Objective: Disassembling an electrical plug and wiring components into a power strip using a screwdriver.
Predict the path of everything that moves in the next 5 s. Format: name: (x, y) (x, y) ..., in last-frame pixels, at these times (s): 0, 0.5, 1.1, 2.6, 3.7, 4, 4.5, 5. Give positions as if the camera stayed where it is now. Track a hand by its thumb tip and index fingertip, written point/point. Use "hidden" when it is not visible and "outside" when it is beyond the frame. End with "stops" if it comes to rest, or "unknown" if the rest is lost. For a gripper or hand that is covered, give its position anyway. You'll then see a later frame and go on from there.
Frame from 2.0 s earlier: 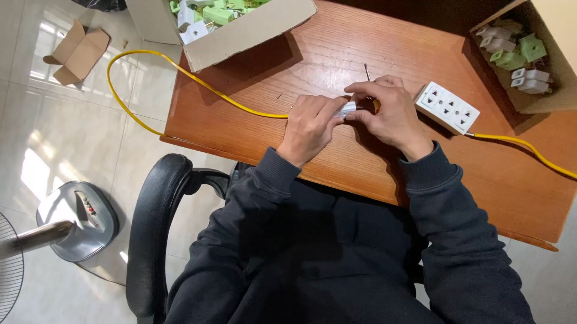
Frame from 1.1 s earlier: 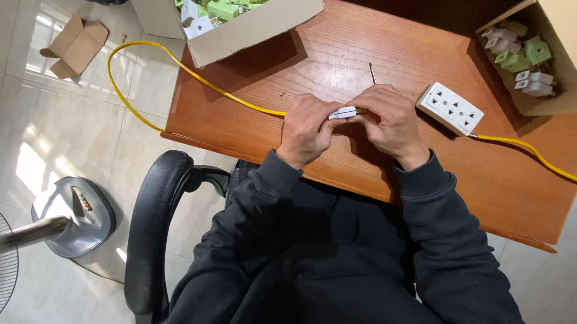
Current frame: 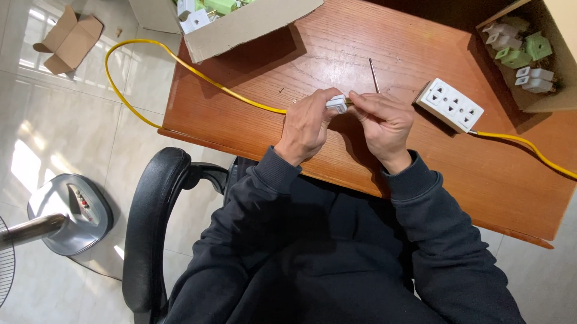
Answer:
white two-pin plug: (336, 104) (332, 108) (328, 110) (278, 95) (329, 86) (337, 87) (339, 92) (339, 94)
yellow cable: (191, 70) (190, 70) (189, 70) (175, 76) (186, 71) (193, 69) stops
small metal screw: (281, 90) (281, 90) (281, 90) (305, 96) (333, 94) hidden hidden hidden
left hand: (338, 115)/(342, 95) (337, 118)/(337, 104) (335, 117)/(328, 116) (279, 98)/(277, 97) (332, 99)/(326, 91) (342, 103)/(336, 92) (339, 101)/(337, 94) (337, 101)/(335, 96)
right hand: (347, 106)/(349, 97) (335, 113)/(338, 97) (331, 113)/(335, 107) (310, 94)/(310, 87) (336, 94)/(338, 90) (342, 88)/(341, 85) (338, 97)/(343, 81) (339, 96)/(343, 64)

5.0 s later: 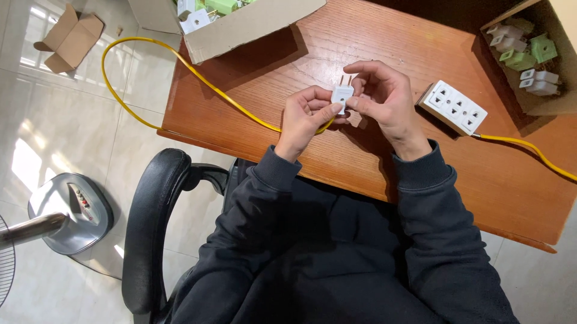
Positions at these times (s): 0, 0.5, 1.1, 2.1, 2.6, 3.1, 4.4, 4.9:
white two-pin plug: (342, 96) (294, 73) (301, 82) (361, 92) (355, 93) (358, 90) (348, 84) (351, 91)
yellow and red screwdriver: (380, 97) (380, 97) (380, 97) (380, 97) (380, 97) (380, 97) (384, 102) (409, 101)
yellow cable: (193, 71) (194, 70) (193, 69) (236, 117) (235, 119) (234, 119) (229, 122) (228, 124)
left hand: (340, 104)/(338, 98) (291, 79)/(294, 73) (302, 87)/(299, 85) (361, 100)/(357, 90) (359, 106)/(350, 92) (358, 102)/(352, 87) (351, 95)/(345, 86) (355, 102)/(345, 96)
right hand: (342, 99)/(346, 67) (320, 117)/(323, 113) (304, 102)/(312, 103) (373, 88)/(374, 65) (360, 94)/(371, 71) (358, 91)/(364, 75) (362, 118)/(373, 101) (424, 108)/(416, 102)

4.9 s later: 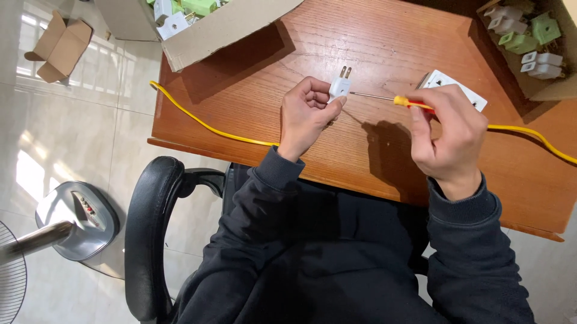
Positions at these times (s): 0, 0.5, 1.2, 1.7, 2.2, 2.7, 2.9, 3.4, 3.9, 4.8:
yellow and red screwdriver: (397, 100) (385, 107) (387, 107) (388, 106) (385, 108) (386, 106) (386, 107) (392, 105) (395, 107) (387, 103)
right hand: (415, 104)/(407, 98) (396, 117)/(391, 107) (385, 114)/(410, 104) (385, 112)/(413, 105) (376, 118)/(407, 107) (377, 119)/(411, 98) (382, 115)/(411, 108) (386, 114)/(402, 104) (387, 115)/(402, 100) (386, 113)/(405, 108)

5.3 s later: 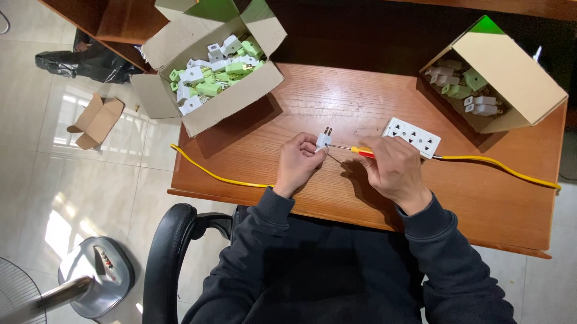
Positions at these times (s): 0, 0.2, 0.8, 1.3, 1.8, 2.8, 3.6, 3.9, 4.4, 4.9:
white two-pin plug: (324, 141) (323, 140) (323, 139) (324, 140) (315, 131) (295, 134) (344, 131) (344, 126) (344, 129) (345, 133)
yellow and red screwdriver: (353, 149) (352, 152) (354, 150) (354, 151) (355, 162) (338, 163) stops
white power strip: (412, 138) (412, 138) (412, 138) (412, 138) (412, 138) (412, 138) (364, 137) stops
yellow cable: (218, 178) (219, 178) (218, 178) (218, 179) (219, 177) (204, 181) (234, 158) (241, 153) (244, 151) (257, 151)
left hand: (327, 152)/(320, 144) (326, 149)/(320, 143) (326, 149)/(320, 144) (325, 150)/(320, 143) (317, 139)/(310, 122) (300, 144)/(293, 125) (330, 132)/(341, 121) (335, 134)/(341, 128) (349, 132)/(348, 131) (336, 170)/(338, 161)
right hand: (353, 155)/(362, 146) (350, 160)/(359, 155) (352, 156)/(363, 153) (352, 155)/(363, 151) (354, 174)/(355, 172) (376, 162)/(378, 151) (364, 153)/(371, 124) stops

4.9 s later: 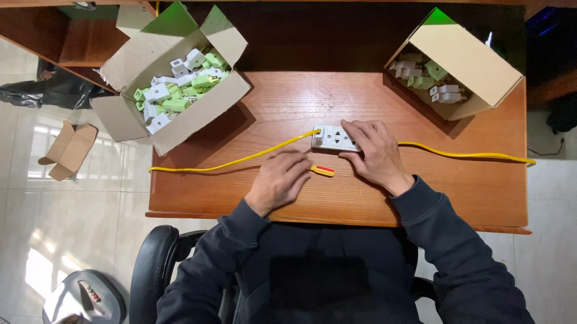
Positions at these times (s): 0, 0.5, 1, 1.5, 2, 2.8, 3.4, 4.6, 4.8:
left hand: (312, 173)/(313, 164) (309, 167)/(305, 153) (307, 165)/(304, 154) (306, 164)/(304, 154) (305, 164)/(304, 154) (304, 163)/(304, 155) (305, 163)/(304, 155) (302, 158)/(300, 142) (316, 150)/(312, 119)

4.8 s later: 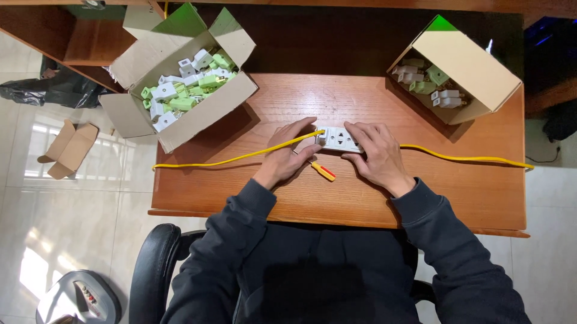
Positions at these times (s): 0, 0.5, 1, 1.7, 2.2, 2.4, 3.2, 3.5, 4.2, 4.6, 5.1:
white two-pin plug: (322, 135) (322, 135) (322, 136) (323, 136) (323, 136) (323, 136) (323, 135) (324, 135) (312, 129) (290, 129) (337, 133)
white power strip: (341, 139) (341, 139) (340, 140) (340, 139) (341, 139) (341, 139) (341, 140) (341, 140) (340, 140) (355, 128) (350, 137)
yellow cable: (234, 159) (237, 159) (237, 159) (237, 160) (237, 160) (237, 160) (237, 158) (237, 157) (230, 155) (216, 160) (248, 152)
left hand: (320, 150)/(316, 119) (328, 148)/(329, 129) (328, 148)/(328, 129) (326, 148)/(327, 128) (326, 149)/(328, 129) (326, 149)/(328, 129) (328, 144)/(329, 127) (328, 145)/(330, 129) (314, 133)/(316, 118) (283, 132)/(287, 119) (342, 139)/(342, 123)
right hand: (342, 154)/(345, 126) (342, 154)/(344, 126) (342, 154)/(344, 126) (342, 153)/(344, 126) (341, 154)/(344, 126) (342, 154)/(343, 127) (341, 155)/(344, 128) (341, 155)/(344, 128) (341, 155)/(343, 127) (356, 143)/(362, 113) (348, 154)/(364, 116)

